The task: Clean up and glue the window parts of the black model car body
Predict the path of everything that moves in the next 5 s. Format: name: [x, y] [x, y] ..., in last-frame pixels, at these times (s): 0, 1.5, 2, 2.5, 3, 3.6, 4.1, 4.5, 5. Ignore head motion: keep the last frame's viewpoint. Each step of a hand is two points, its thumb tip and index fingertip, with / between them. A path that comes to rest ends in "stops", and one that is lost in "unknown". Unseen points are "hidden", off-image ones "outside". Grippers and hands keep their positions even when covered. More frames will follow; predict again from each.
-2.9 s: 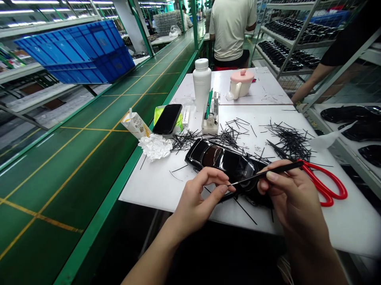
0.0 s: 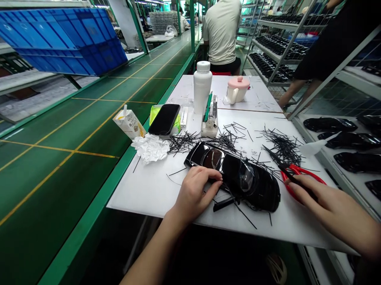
black model car body: [233, 174] [225, 168] [224, 168] [223, 168] [232, 172] stops
red-handled scissors: [292, 171] [292, 171] [292, 171] [292, 171] [292, 171] [292, 171] [293, 172] [309, 161] [269, 202]
left hand: [220, 181]/[222, 181] [210, 180]/[212, 174] [208, 179]/[210, 174] [205, 179]/[207, 174] [219, 181]/[225, 181] [230, 183]/[226, 183] [223, 175]/[221, 172] [229, 171]/[213, 164] [231, 171]/[211, 163]

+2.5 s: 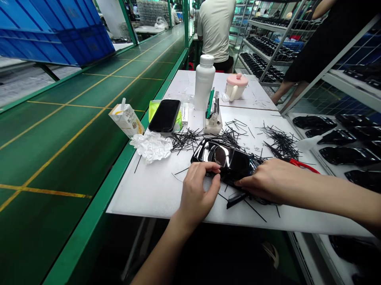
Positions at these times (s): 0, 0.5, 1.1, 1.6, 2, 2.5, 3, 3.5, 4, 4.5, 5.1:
black model car body: [231, 164] [240, 167] stops
red-handled scissors: [295, 163] [295, 163] [295, 163] [296, 165] [310, 154] [274, 195] [269, 195] [313, 169] [297, 165] stops
small translucent glue bottle: [308, 143] [308, 143] [308, 143] [308, 143] [308, 143] [308, 143] [308, 143] [308, 143] [311, 140] [276, 195] [257, 189]
left hand: [216, 175]/[220, 170] [231, 177]/[238, 176] [244, 178]/[240, 179] [236, 171]/[235, 168] [241, 167]/[225, 160] [244, 166]/[223, 159] [244, 167]/[223, 160] [244, 165]/[224, 159] [238, 164]/[227, 161] [233, 161]/[224, 160] [232, 160]/[223, 161]
right hand: [247, 183]/[237, 186] [246, 184]/[239, 191] [253, 172]/[246, 180] [302, 166]/[302, 168] [320, 168]/[324, 153] [279, 213]/[283, 198] [272, 211]/[275, 197] [316, 180]/[318, 170] [304, 134]/[310, 134] [264, 193]/[258, 191] [245, 183]/[242, 186]

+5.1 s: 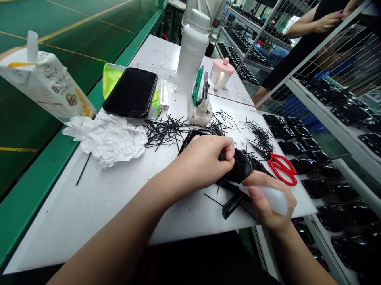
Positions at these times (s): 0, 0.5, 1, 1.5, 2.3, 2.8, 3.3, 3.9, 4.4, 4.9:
black model car body: [235, 165] [235, 165] [235, 165] [235, 165] [235, 165] [235, 165] [235, 165] [235, 165] [232, 165] [225, 165]
black tweezers: [280, 178] [280, 178] [280, 178] [280, 178] [280, 178] [342, 160] [324, 183] [322, 182] [297, 183] [291, 189]
small translucent glue bottle: [269, 199] [269, 200] [269, 201] [313, 200] [289, 143] stops
left hand: [231, 161]/[225, 163] [231, 162]/[224, 165] [231, 161]/[225, 165] [231, 161]/[225, 162] [247, 167]/[233, 166] [245, 172]/[235, 170] [246, 173]/[234, 170] [248, 174]/[236, 170] [221, 150]/[213, 150] [220, 175]/[220, 166]
right hand: [247, 188]/[242, 192] [247, 189]/[243, 193] [247, 190]/[243, 194] [304, 191]/[284, 182] [286, 153]/[288, 150] [322, 170]/[315, 161] [288, 179]/[288, 180] [287, 177]/[284, 179] [269, 190]/[266, 187] [264, 191]/[265, 194]

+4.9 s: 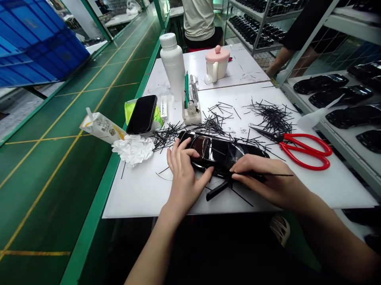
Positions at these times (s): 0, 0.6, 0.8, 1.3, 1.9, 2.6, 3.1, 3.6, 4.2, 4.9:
black tweezers: [262, 174] [263, 184] [264, 186] [266, 181] [265, 181] [251, 173] [257, 170] [252, 172] [256, 171] [247, 172]
right hand: [237, 178]/[235, 180] [233, 183]/[230, 184] [234, 185]/[230, 185] [233, 183]/[229, 183] [232, 181]/[229, 182] [222, 176]/[225, 184] stops

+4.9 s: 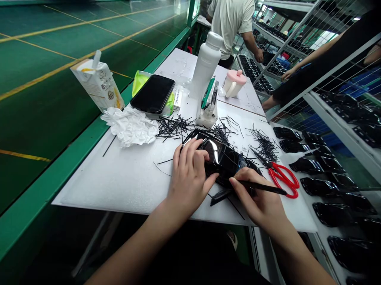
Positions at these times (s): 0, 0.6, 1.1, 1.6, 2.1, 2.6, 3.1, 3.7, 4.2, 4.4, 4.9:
black model car body: [223, 161] [223, 160] [223, 160] [224, 161] [223, 160] [226, 166] [226, 168] [227, 170] [227, 167] [225, 166] [223, 164]
black tweezers: [256, 185] [273, 176] [256, 178] [264, 179] [259, 179] [318, 186] [251, 155] hidden hidden hidden hidden
thin metal pick: hidden hidden hidden hidden hidden hidden hidden [216, 98] [271, 102] [273, 154] [246, 179]
left hand: [214, 170]/[210, 163] [214, 171]/[209, 163] [211, 171]/[209, 163] [211, 173]/[209, 165] [212, 171]/[209, 164] [209, 171]/[208, 164] [206, 171]/[206, 166] [207, 176]/[213, 159] [213, 180]/[229, 159] [209, 180]/[229, 159] [206, 181]/[228, 158]
right hand: [235, 182]/[237, 189] [241, 176]/[244, 183] [234, 177]/[236, 182] [238, 178]/[242, 186] [234, 178]/[237, 184] [270, 174]/[275, 182] [244, 155]/[254, 159] [211, 94]/[215, 100] [288, 90]/[296, 103] [290, 145]/[298, 157] [251, 180]/[254, 185]

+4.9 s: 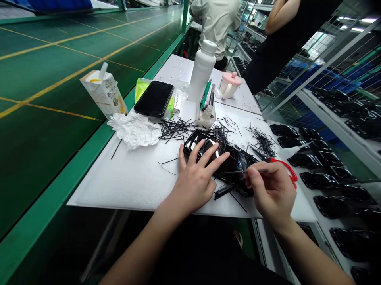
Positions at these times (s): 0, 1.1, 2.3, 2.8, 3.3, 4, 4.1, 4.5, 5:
black model car body: [223, 161] [228, 167] [232, 175] [216, 166] [209, 168] [218, 159] [220, 159] [218, 161] [212, 168]
black tweezers: hidden hidden [260, 154] [260, 154] [258, 148] [284, 164] [280, 164] [295, 168] [281, 174]
thin metal pick: [245, 172] [215, 99] hidden hidden hidden hidden hidden hidden hidden
left hand: [208, 177]/[228, 155] [209, 200]/[210, 162] [227, 193]/[203, 171] [223, 161]/[211, 144] [204, 196]/[192, 168] [226, 181]/[238, 180] [229, 182]/[240, 185] [238, 197]/[250, 197] [205, 203]/[204, 175]
right hand: [249, 172]/[253, 177] [212, 89]/[213, 91] [269, 192]/[255, 169] [256, 206]/[240, 195] [261, 160]/[255, 160] [273, 169]/[272, 168] [269, 168]/[269, 168] [278, 169]/[277, 166] [266, 169]/[264, 166]

